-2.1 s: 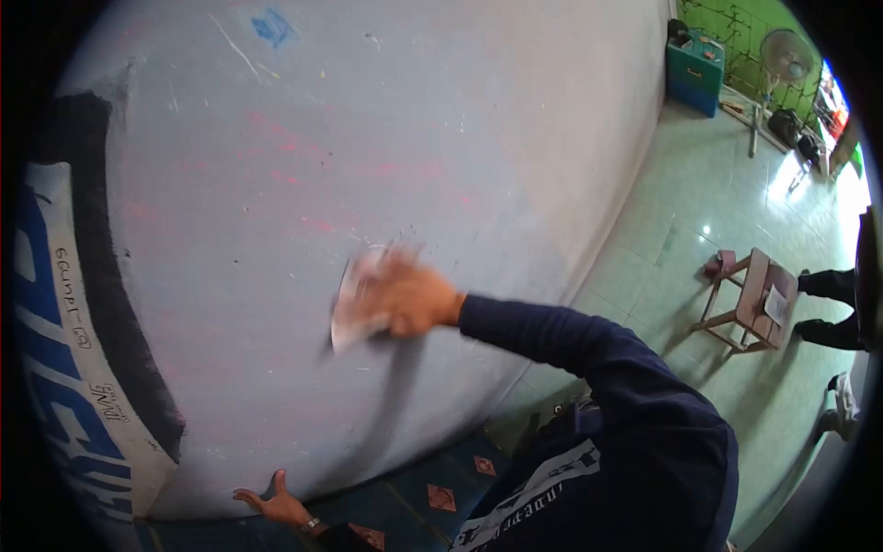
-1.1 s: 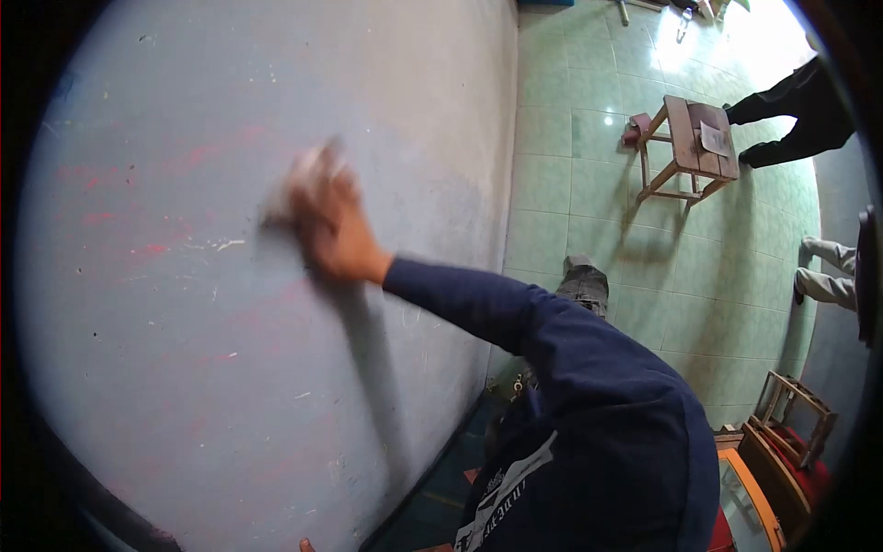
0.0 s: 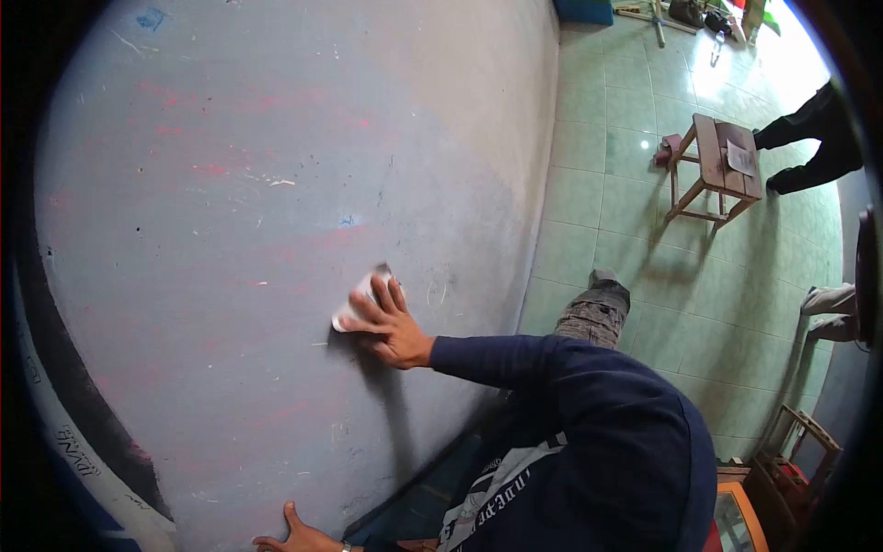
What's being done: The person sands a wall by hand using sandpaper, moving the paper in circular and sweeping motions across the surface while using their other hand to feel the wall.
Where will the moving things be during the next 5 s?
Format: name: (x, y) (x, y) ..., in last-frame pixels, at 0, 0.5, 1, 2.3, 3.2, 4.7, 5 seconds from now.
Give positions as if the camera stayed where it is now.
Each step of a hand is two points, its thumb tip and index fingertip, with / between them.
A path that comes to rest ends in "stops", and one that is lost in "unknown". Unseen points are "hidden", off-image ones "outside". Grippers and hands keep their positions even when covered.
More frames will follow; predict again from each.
folded sheet of sandpaper: (363, 302) (432, 177) (379, 276) (330, 482) (307, 551) (356, 526) (342, 516)
left hand: (279, 503)/(250, 535) (296, 500)/(262, 543) (282, 507)/(252, 536) (399, 543)/(386, 547) (421, 549)/outside (590, 432)/(590, 432) (606, 426)/(606, 425)
right hand: (369, 294)/(362, 251) (401, 228)/(408, 192) (394, 298)/(372, 276) (333, 469)/(317, 493) (284, 541)/outside (368, 512)/(359, 529) (365, 511)/(351, 522)

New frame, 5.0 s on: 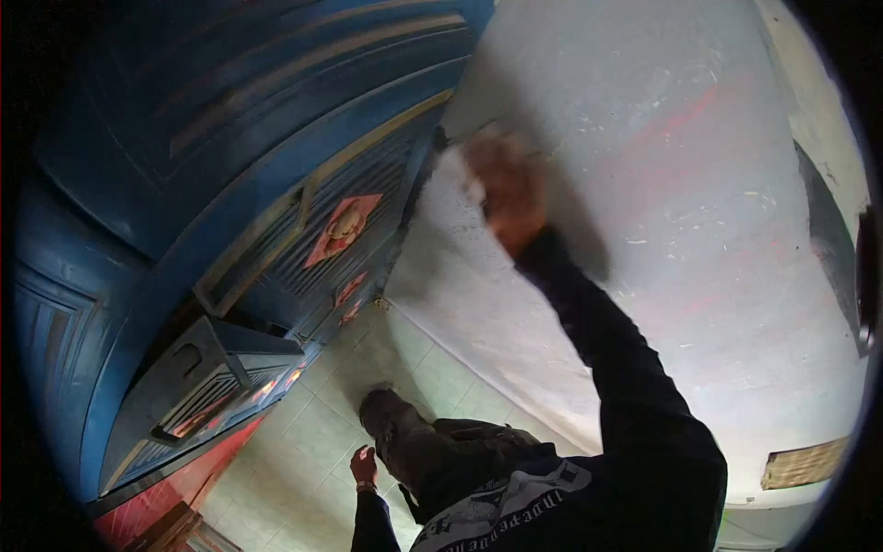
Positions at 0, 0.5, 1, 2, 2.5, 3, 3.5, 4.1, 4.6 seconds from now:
folded sheet of sandpaper: (486, 163) (520, 216) (530, 239) (635, 343) (575, 283) (572, 270) (621, 322) (610, 314) (572, 303)
left hand: (372, 444)/(367, 440) (440, 300)/(431, 274) (524, 134)/(567, 80) (517, 147)/(559, 81) (522, 147)/(558, 79) (522, 154)/(568, 84) (521, 151)/(563, 85) (514, 146)/(554, 83) unknown
right hand: (474, 200)/(466, 165) (531, 241)/(509, 209) (552, 264)/(544, 237) (601, 309)/(629, 306) (568, 286)/(590, 274) (559, 282)/(579, 253) (584, 291)/(614, 283) (581, 301)/(605, 287) (545, 288)/(573, 278)

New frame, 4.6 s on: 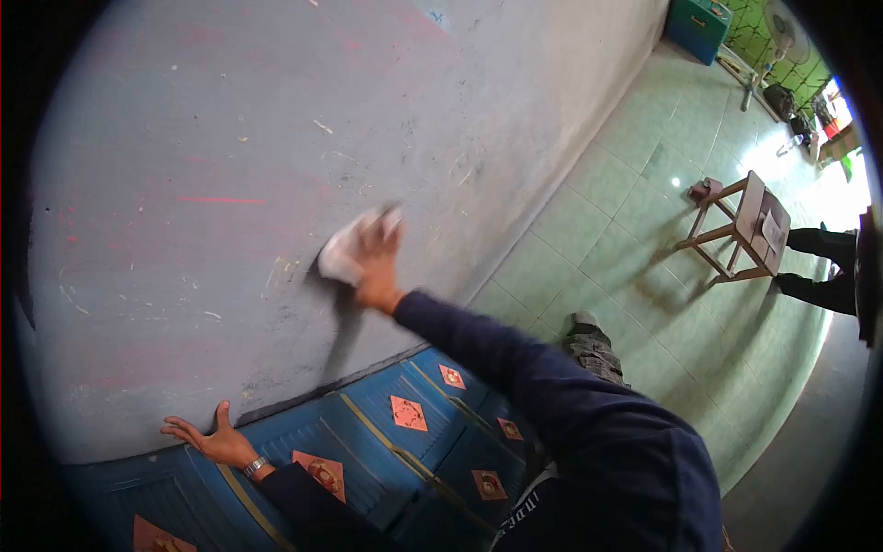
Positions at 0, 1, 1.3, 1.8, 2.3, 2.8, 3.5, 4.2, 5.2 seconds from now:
folded sheet of sandpaper: (356, 246) (406, 206) (306, 348) (352, 239) (278, 346) (282, 357) (268, 376) (294, 300) (448, 84)
right hand: (342, 288)/(319, 266) (378, 250)/(357, 235) (329, 345)/(298, 346) (334, 291)/(310, 276) (293, 347)/(265, 339) (304, 346)/(269, 342) (290, 361)/(260, 360) (322, 286)/(293, 264) (396, 130)/(414, 91)

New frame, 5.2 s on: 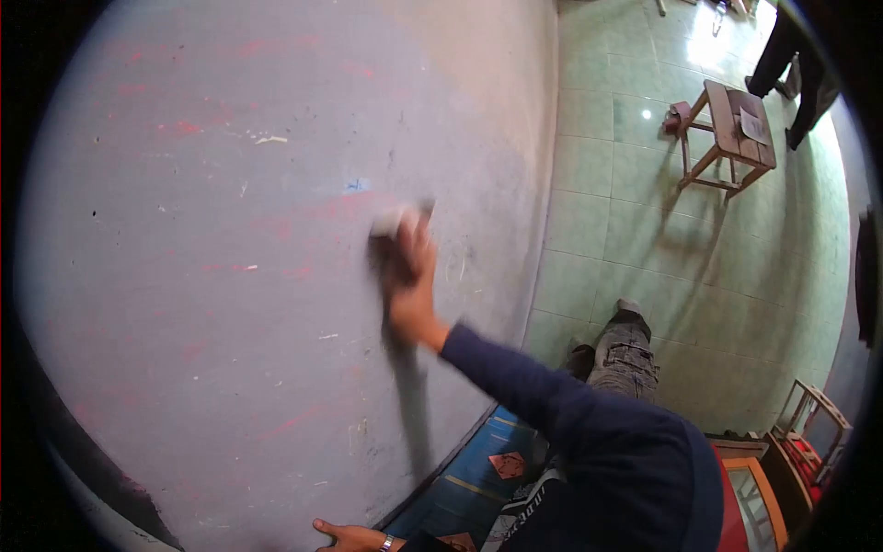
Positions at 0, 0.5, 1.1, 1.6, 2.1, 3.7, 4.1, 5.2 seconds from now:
folded sheet of sandpaper: (402, 228) (387, 308) (437, 237) (439, 276) (436, 275) (359, 73) (252, 24) (90, 320)
left hand: (313, 523)/outside (312, 517)/(303, 551) (314, 506)/(294, 540) (316, 515)/(296, 549) (309, 522)/outside (307, 529)/outside (309, 528)/outside unknown
right hand: (384, 291)/(378, 253) (386, 326)/(376, 291) (423, 258)/(440, 228) (428, 292)/(445, 260) (423, 293)/(436, 259) (330, 182)/(329, 130) (243, 174)/(199, 150) (106, 284)/(75, 326)

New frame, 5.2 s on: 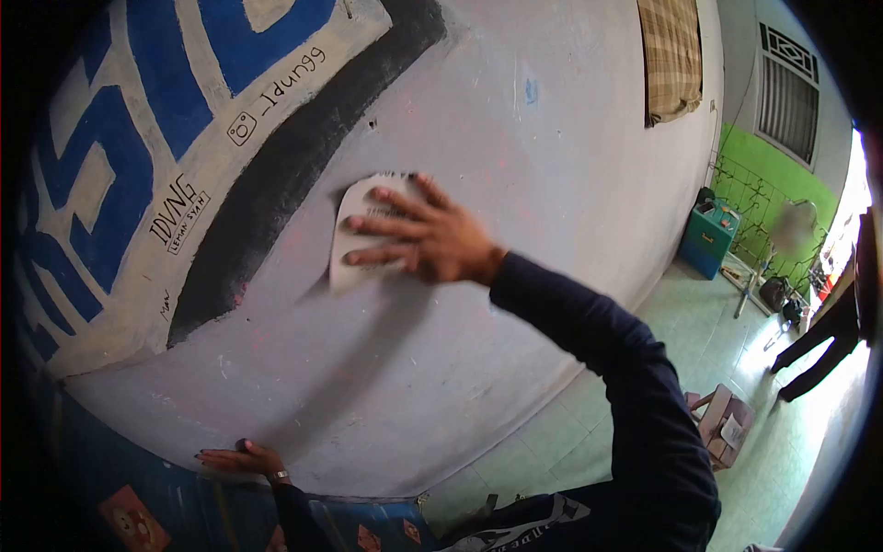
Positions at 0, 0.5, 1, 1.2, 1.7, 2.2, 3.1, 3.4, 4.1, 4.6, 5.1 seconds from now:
folded sheet of sandpaper: (374, 228) (449, 176) (316, 391) (377, 306) (190, 417) (251, 381) (438, 348) (446, 354) (457, 343) (420, 344) (459, 354)
right hand: (402, 232)/(364, 216) (409, 233)/(383, 201) (338, 394)/(303, 385) (322, 354)/(304, 325) (224, 412)/(190, 390) (252, 409)/(220, 390) (411, 378)/(401, 359) (434, 379)/(419, 364) (456, 360)/(447, 342) (431, 351)/(419, 331) (451, 371)/(442, 356)

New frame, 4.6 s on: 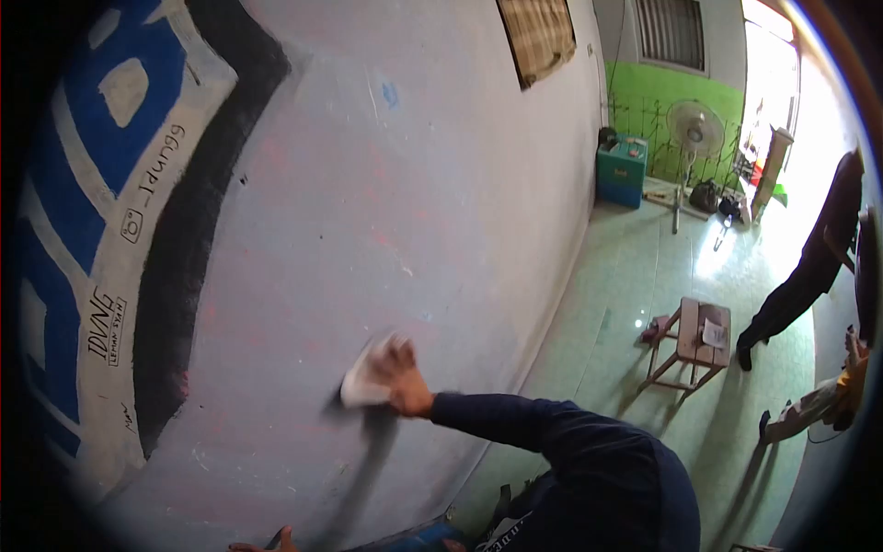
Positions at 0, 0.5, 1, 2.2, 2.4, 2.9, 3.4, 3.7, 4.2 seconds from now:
folded sheet of sandpaper: (371, 373) (413, 368) (411, 389) (462, 338) (425, 427) (440, 403) (370, 492) (359, 523) (337, 524)
left hand: (284, 525)/(230, 544) (282, 525)/(232, 540) (303, 526)/(260, 542) (334, 530)/(302, 541) (328, 533)/(300, 542) (328, 542)/(303, 542) outside/(311, 544) outside/(311, 548) outside/(314, 551)
right hand: (384, 375)/(365, 360) (413, 387)/(398, 376) (420, 393)/(406, 377) (443, 368)/(444, 356) (436, 413)/(423, 407) (430, 433)/(423, 420) (388, 480)/(374, 479) (371, 508)/(356, 518) (369, 525)/(357, 535)

